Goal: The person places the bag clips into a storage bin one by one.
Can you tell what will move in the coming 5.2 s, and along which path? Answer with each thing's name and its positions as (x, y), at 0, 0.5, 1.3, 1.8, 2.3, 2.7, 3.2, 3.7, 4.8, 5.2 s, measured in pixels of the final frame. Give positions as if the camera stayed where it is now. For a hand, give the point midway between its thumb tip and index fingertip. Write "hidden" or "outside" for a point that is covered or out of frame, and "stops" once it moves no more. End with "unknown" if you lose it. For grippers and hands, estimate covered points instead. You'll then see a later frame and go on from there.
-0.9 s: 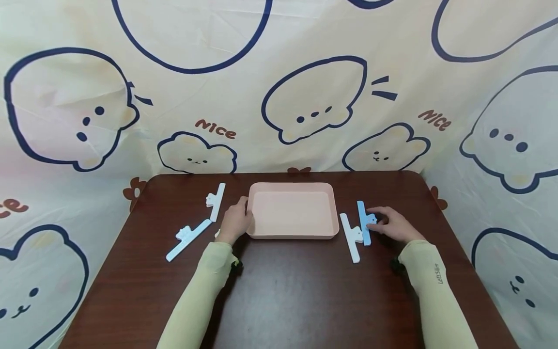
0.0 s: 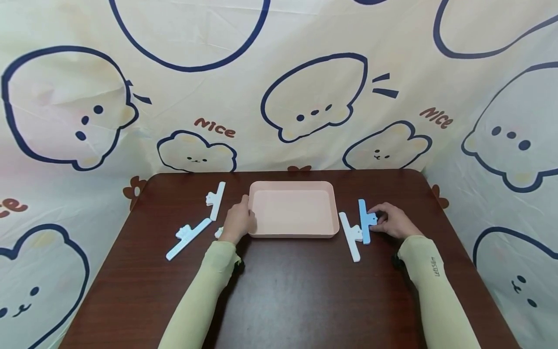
blue bag clip: (366, 220) (366, 220) (364, 210) (352, 204) (333, 200) (314, 200) (297, 201) (284, 203) (268, 208) (264, 210)
right hand: (364, 220) (365, 220) (362, 211) (351, 205) (331, 201) (312, 200) (294, 202) (280, 205) (264, 210) (261, 213)

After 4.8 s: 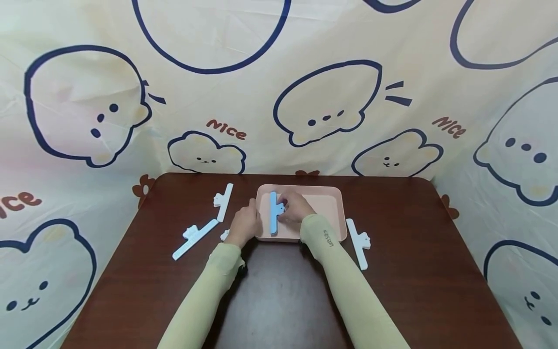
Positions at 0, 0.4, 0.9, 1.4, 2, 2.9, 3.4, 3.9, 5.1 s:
blue bag clip: (276, 211) (272, 213) (269, 214) (268, 214) stops
right hand: (272, 213) (268, 215) (266, 215) (264, 215) (263, 215) (262, 214) (261, 214) (262, 214) (327, 208)

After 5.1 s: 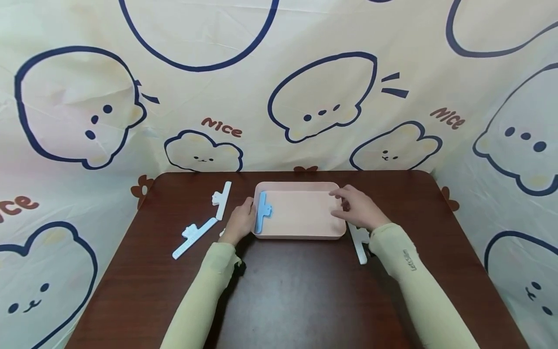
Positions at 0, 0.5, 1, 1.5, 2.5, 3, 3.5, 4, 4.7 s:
white bag clip: (359, 239) (359, 239) (359, 239) (358, 237) (358, 237) (362, 232) (361, 223) (352, 215) (327, 203)
right hand: (325, 204) (354, 221) (359, 235) (357, 236) (356, 237) (360, 231) (360, 223) (351, 216) (324, 204)

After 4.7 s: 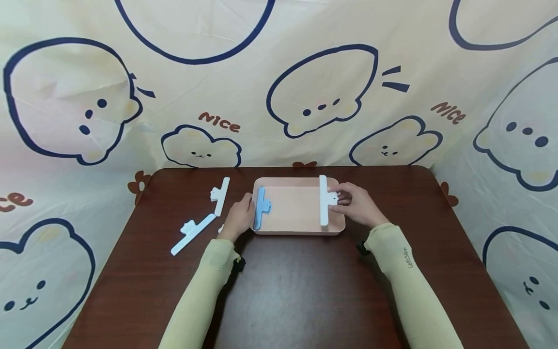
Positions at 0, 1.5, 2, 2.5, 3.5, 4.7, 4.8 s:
white bag clip: (326, 200) (286, 199) (280, 203) (280, 206) stops
right hand: (324, 200) (283, 199) (277, 203) (277, 207) stops

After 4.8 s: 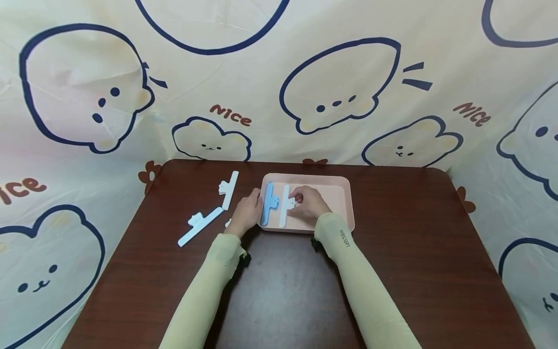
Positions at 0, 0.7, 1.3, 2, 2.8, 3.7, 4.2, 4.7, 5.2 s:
right hand: (283, 206) (283, 206) (282, 206) (282, 206) (281, 205) (281, 205) (283, 202) (309, 187) (342, 183)

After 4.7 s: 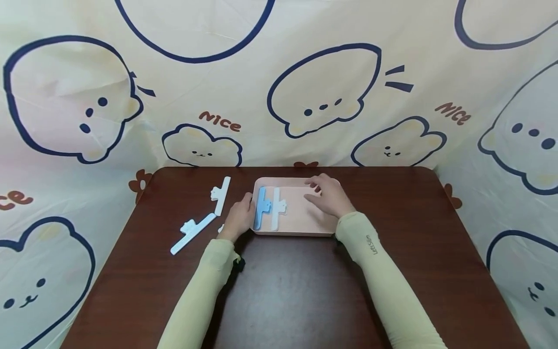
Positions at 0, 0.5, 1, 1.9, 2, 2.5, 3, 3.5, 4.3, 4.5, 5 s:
white bag clip: (221, 229) (221, 229) (221, 229) (221, 229) (221, 229) (221, 229) (221, 229) (225, 238) (225, 236) (224, 233) (227, 218)
left hand: (250, 199) (249, 199) (249, 200) (247, 196) (242, 194) (215, 202) (219, 229) (221, 234) (218, 235) (217, 231) (222, 218)
right hand: (300, 189) (332, 184) (334, 190) stops

